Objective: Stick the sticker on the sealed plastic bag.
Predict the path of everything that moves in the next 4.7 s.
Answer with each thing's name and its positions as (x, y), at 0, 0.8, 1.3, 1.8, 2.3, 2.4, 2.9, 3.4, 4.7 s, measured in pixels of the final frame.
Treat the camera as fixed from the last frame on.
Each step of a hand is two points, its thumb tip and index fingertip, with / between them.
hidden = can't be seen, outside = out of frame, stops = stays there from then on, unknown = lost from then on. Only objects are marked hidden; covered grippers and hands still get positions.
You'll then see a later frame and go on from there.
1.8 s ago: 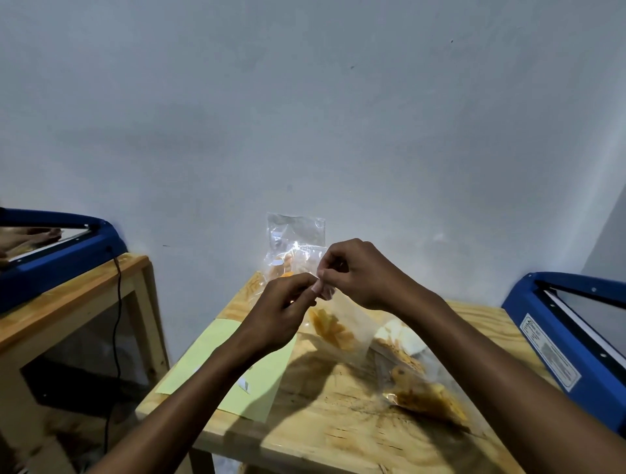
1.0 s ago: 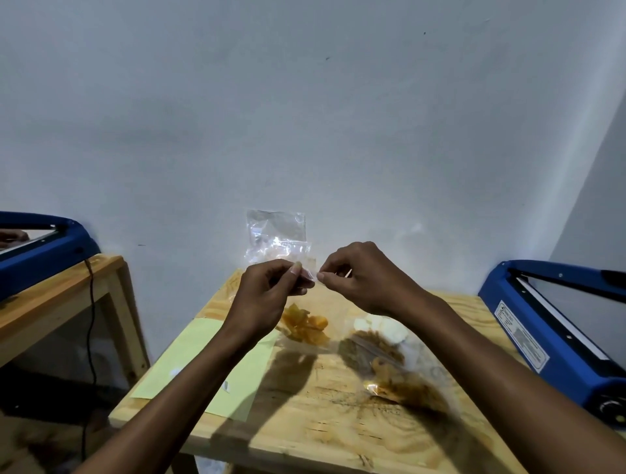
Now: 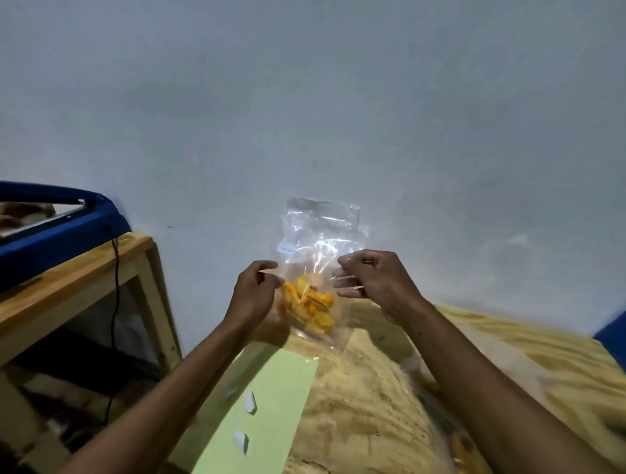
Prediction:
clear bag of orange ring snacks: (313, 291) (302, 304) (280, 307) stops
clear bag of white chips: (465, 360) (465, 360) (465, 360) (452, 361) (339, 345) (297, 334) (171, 341) (276, 401) (314, 388)
small white sticker: (241, 441) (241, 441) (241, 441) (241, 441) (238, 442) (238, 442) (235, 443) (260, 344) (294, 340)
left hand: (273, 279)/(280, 266) (266, 281)/(273, 277) (374, 321)/(369, 308) (418, 342)/(400, 324) (291, 308)/(286, 330) (239, 301)/(237, 321) (96, 323)/(115, 322) (219, 352)/(229, 348) (275, 349)/(283, 342)
right hand: (342, 261)/(339, 266) (385, 303)/(396, 300) (501, 357)/(513, 353) (506, 364)/(541, 351) (384, 316)/(382, 320) (349, 307)/(343, 328) (232, 448)/(238, 471) (264, 351)/(260, 344) (312, 342)/(313, 322)

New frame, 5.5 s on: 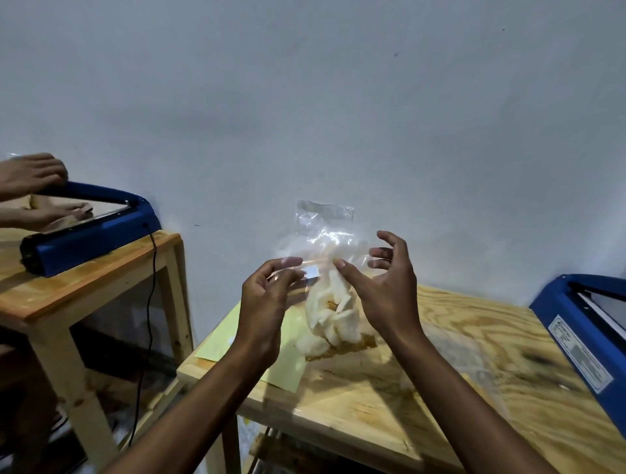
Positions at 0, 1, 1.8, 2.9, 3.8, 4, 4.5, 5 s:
clear bag of white chips: (332, 301) (371, 313) (391, 320) (366, 329) (365, 325) (369, 324) (359, 307) (354, 290)
small white sticker: (310, 272) (352, 281) hidden hidden hidden hidden hidden hidden
left hand: (300, 269)/(305, 263) (345, 254)/(331, 248) (364, 266)/(363, 283) (377, 265)/(379, 284) (333, 262)/(336, 280) (338, 259)/(343, 280) (331, 251)/(340, 268) (328, 226)/(338, 237)
right hand: (337, 258)/(375, 229) (380, 270)/(394, 271) (376, 278)/(384, 287) (387, 270)/(386, 285) (348, 264)/(362, 282) (348, 255)/(355, 277) (360, 272)/(354, 274) (373, 291)/(370, 284)

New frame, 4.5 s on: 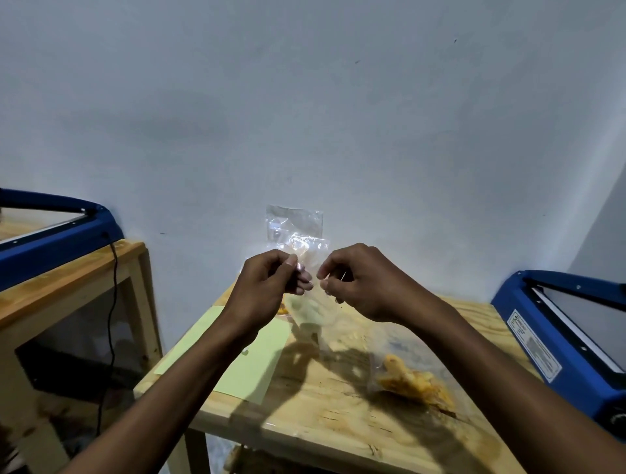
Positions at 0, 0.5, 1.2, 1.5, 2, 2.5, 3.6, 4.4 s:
clear bag of white chips: (321, 313) (318, 296) (358, 256) stops
clear bag of orange ring snacks: (411, 372) (411, 372) (411, 372) (411, 372) (411, 372) (398, 363) (192, 316) (311, 316)
small white sticker: (244, 348) (244, 348) (244, 348) (244, 348) (244, 348) (244, 348) (256, 330) (316, 284)
left hand: (293, 257)/(302, 274) (291, 231)/(301, 242) (360, 293)/(353, 272) (358, 294)/(352, 278) (381, 325)/(365, 318) (377, 332)/(369, 349) (143, 296)/(149, 299) (292, 284)/(295, 286)
right hand: (321, 277)/(316, 280) (336, 296)/(335, 288) (379, 256)/(376, 261) (372, 258)/(379, 252) (429, 326)/(447, 336) (414, 355)/(421, 346) (260, 322)/(252, 333) (308, 291)/(317, 276)

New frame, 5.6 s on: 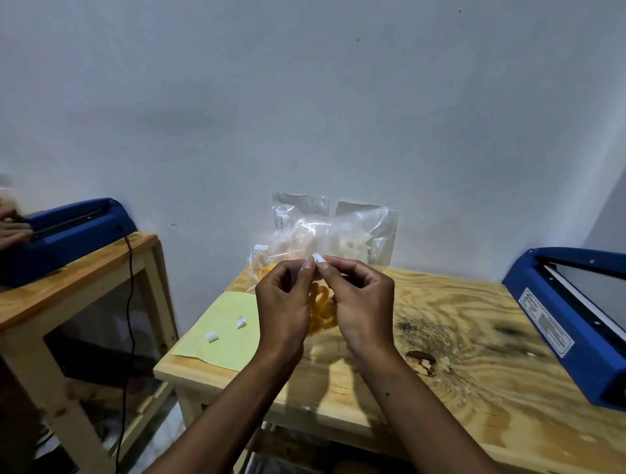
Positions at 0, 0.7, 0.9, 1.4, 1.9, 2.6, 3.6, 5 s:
clear bag of orange ring snacks: (323, 293) (328, 298) (327, 300) (332, 303) (372, 305) (364, 339) (365, 335) (372, 328)
small white sticker: (319, 259) (323, 268) (321, 266) (333, 272) (347, 279) hidden hidden hidden
left hand: (309, 259)/(318, 268) (321, 263)/(308, 252) (316, 266)/(303, 253) (328, 266)/(310, 259) (348, 237)/(336, 272) (371, 276)/(371, 296) (375, 268)/(376, 295) (371, 286)/(375, 306)
right hand: (318, 259)/(319, 258) (324, 257)/(332, 256) (326, 258)/(361, 242) (342, 267)/(359, 247) (371, 265)/(377, 269) (370, 278)/(378, 303) (375, 274)/(383, 291) (354, 260)/(357, 274)

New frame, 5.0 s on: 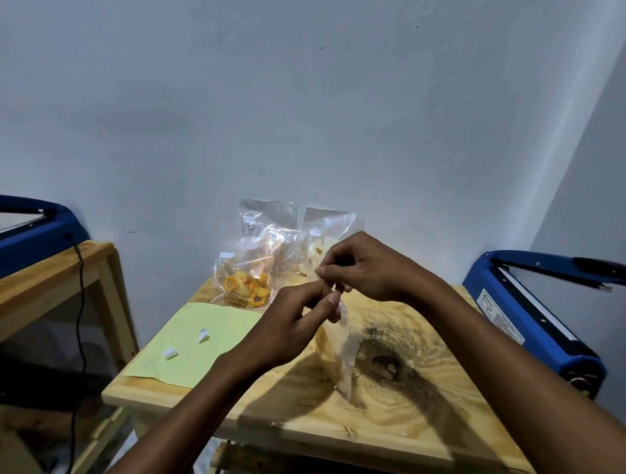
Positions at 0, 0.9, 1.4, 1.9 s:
clear bag of orange ring snacks: (336, 337) (333, 309) (332, 262) (330, 261)
left hand: (335, 294)/(339, 315) (310, 255)/(326, 271) (307, 251)/(298, 239) (335, 283)/(326, 264)
right hand: (317, 268)/(321, 283) (329, 292)/(336, 288) (361, 250)/(356, 257) (349, 256)/(354, 252)

